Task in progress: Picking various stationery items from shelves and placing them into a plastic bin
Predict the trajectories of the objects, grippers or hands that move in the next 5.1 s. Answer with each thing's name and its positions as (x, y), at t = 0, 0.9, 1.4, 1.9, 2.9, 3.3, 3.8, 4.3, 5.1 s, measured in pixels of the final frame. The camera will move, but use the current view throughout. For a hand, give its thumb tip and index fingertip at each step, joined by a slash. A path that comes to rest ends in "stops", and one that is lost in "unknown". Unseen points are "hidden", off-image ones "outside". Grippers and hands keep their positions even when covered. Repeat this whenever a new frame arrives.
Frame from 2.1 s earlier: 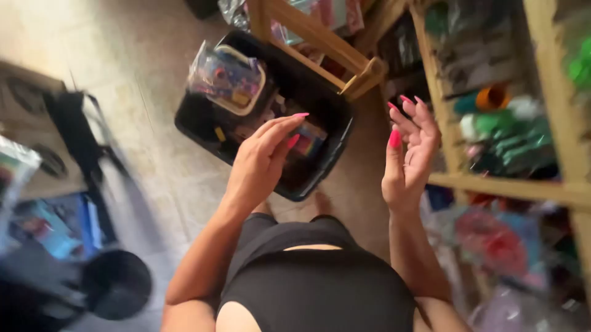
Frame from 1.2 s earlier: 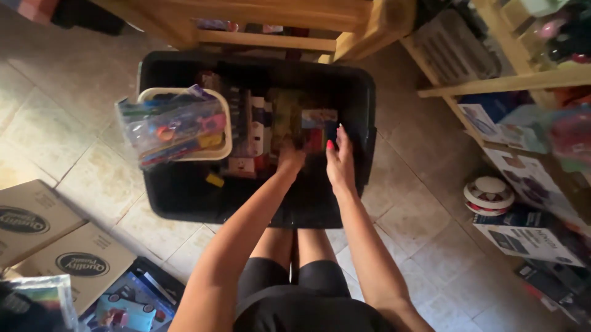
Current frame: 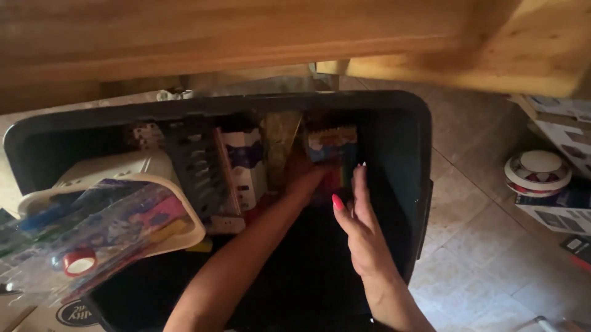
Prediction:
pack of colored markers: (332, 166) outside hidden hidden hidden hidden hidden hidden hidden
left hand: (337, 162)/(319, 152) outside unknown
right hand: (337, 200)/(362, 168) outside unknown

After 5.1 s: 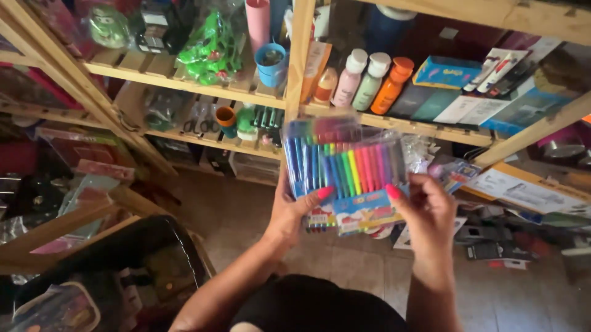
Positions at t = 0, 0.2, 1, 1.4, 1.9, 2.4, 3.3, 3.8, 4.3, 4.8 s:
pack of colored markers: (366, 184) (385, 140) outside outside outside outside hidden hidden hidden hidden
pack of colored markers: (309, 180) (323, 145) (340, 54) (353, 46) (358, 36) (369, 20) outside outside outside outside
pack of colored markers: hidden hidden hidden hidden hidden hidden (353, 24) (348, 19) (351, 34) outside
left hand: (326, 194)/(301, 154) (325, 154)/(308, 129) (328, 37)/(320, 33) (339, 26)/(329, 20) (345, 14)/(336, 11) (353, 20)/(332, 5) (340, 29)/(317, 26) (336, 26)/(321, 18) (337, 39)/(318, 33) (346, 8)/outside
right hand: (389, 194)/(397, 184) (405, 153)/(419, 140) outside outside outside (382, 14)/outside outside outside outside outside

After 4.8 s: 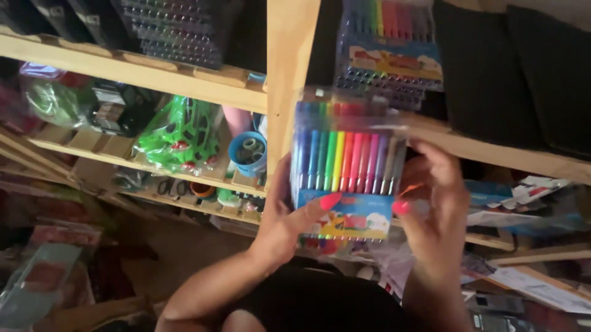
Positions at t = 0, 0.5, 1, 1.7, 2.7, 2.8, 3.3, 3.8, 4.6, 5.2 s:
pack of colored markers: (347, 183) (358, 178) (365, 176) outside (401, 11) (401, 11) (401, 11) (401, 11) hidden hidden
pack of colored markers: hidden hidden hidden (323, 190) (333, 174) (332, 181) (340, 185) (417, 106) (400, 15) (396, 16)
clear case of gel pens: hidden hidden hidden hidden hidden hidden hidden (312, 249) (314, 239) (315, 231)
left hand: (329, 199)/(308, 150) (310, 187)/(291, 149) (317, 184)/(299, 149) (299, 187)/(280, 154) (303, 180)/(280, 146) (305, 190)/(275, 146) (295, 194)/(259, 152) (285, 192)/(266, 150) (286, 185)/(262, 151) (295, 179)/(271, 144)
right hand: (391, 194)/(411, 145) (373, 195)/(397, 158) (391, 186)/(406, 166) (477, 16)/outside (417, 151)/(408, 128) (377, 190)/(391, 158) (359, 199)/(384, 157) (451, 129)/(521, 65) (443, 20)/outside (435, 114)/(419, 110)

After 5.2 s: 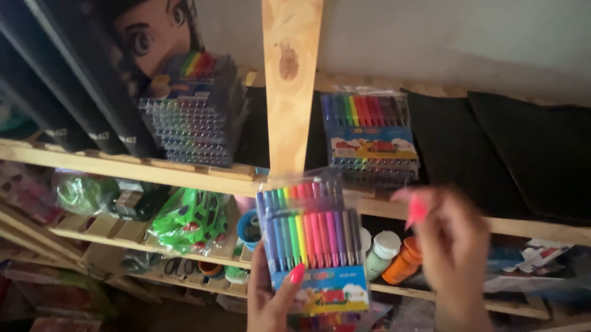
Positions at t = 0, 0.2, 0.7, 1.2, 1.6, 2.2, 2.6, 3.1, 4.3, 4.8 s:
pack of colored markers: (317, 261) (328, 252) (343, 264) (415, 213) (393, 111) (368, 121) (377, 120) (378, 127) hidden hidden
pack of colored markers: hidden hidden hidden (332, 284) (315, 275) (310, 255) (313, 258) (334, 242) (376, 109) (366, 117)
pack of colored markers: hidden hidden hidden (313, 204) (297, 204) (291, 195) (295, 194) (313, 175) (275, 220) (272, 214)
clear case of gel pens: (323, 322) (331, 314) outside outside outside hidden hidden hidden (306, 291) (306, 273)
left hand: (300, 268)/(276, 231) (309, 266)/(276, 229) (299, 271)/(279, 239) (304, 287)/(289, 245) (291, 275)/(277, 241) (288, 258)/(274, 229) (292, 255)/(275, 224) (318, 248)/(287, 209) (257, 256)/(238, 225) (257, 242)/(239, 217)
right hand: (417, 205)/(402, 201) (360, 278)/(375, 241) (378, 274)/(389, 244) (473, 219)/(471, 204) (427, 134)/(434, 94) (366, 165)/(386, 126) (389, 162)/(402, 130) (352, 255)/(380, 205) (403, 106)/(411, 78) (409, 117)/(400, 106)

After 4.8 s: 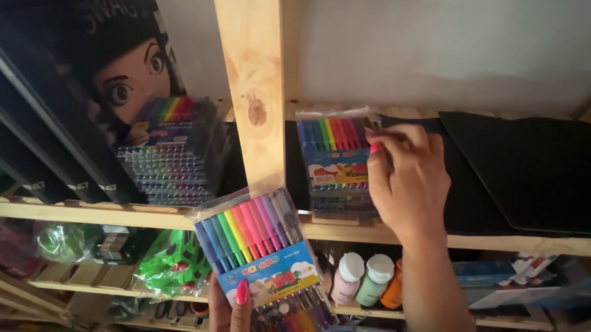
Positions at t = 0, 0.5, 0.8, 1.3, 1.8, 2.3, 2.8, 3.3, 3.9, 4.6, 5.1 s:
pack of colored markers: (338, 152) (349, 180) (349, 180) (349, 180) (349, 180) (349, 180) (349, 180) hidden hidden hidden hidden
pack of colored markers: (259, 251) (295, 232) (311, 235) (368, 135) (359, 135) (352, 141) (351, 147) stops
clear case of gel pens: (295, 312) (295, 321) (305, 325) (283, 312) (284, 293) (291, 280) (300, 273) (391, 288) (506, 305) (547, 273) (522, 209)
left hand: (242, 285)/(224, 257) (277, 290)/(235, 250) (292, 303)/(240, 257) (276, 314)/(236, 267) (274, 296)/(238, 251) (283, 284)/(245, 241) (293, 281)/(253, 237) outside/(312, 244) (412, 328)/(419, 287) (500, 257)/(521, 224) (448, 261)/(481, 241)
right hand: (379, 149)/(371, 138) (329, 291)/(350, 237) (343, 285)/(360, 234) (412, 168)/(427, 131) (389, 153)/(392, 133) (398, 155)/(385, 135) (369, 285)/(370, 224) (403, 327)/(455, 282) (495, 321)/outside (544, 294)/(557, 225) (514, 260)/(562, 199)

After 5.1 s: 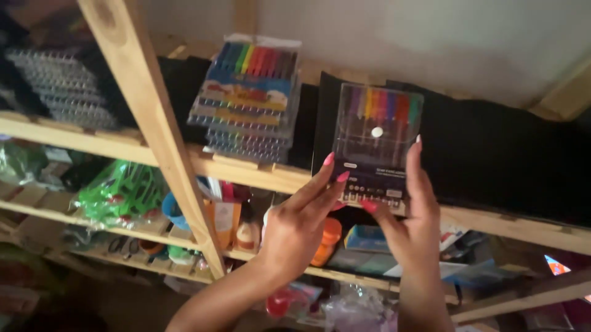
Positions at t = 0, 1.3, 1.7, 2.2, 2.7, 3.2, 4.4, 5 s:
pack of colored markers: (249, 78) (249, 78) (249, 72) (260, 79) (257, 81) (271, 95) (273, 110) (263, 111)
clear case of gel pens: (377, 148) (320, 125) stops
stack of marker packs: (248, 113) (248, 113) (246, 101) (255, 107) (252, 104) (265, 114) (268, 125) (265, 93)
left hand: (319, 197)/(340, 177) (176, 123)/(161, 78) (167, 76)/(189, 63) (186, 87)/(198, 61) (186, 68)/(204, 58) (197, 89)/(198, 55) (201, 118)/(195, 72) (229, 125)/(179, 37)
right hand: (368, 198)/(418, 144) (329, 129)/(323, 88) (282, 93)/(286, 70) (268, 115)/(283, 87) (268, 100)/(282, 66) (270, 132)/(311, 86) (266, 127)/(271, 90) (245, 125)/(319, 24)

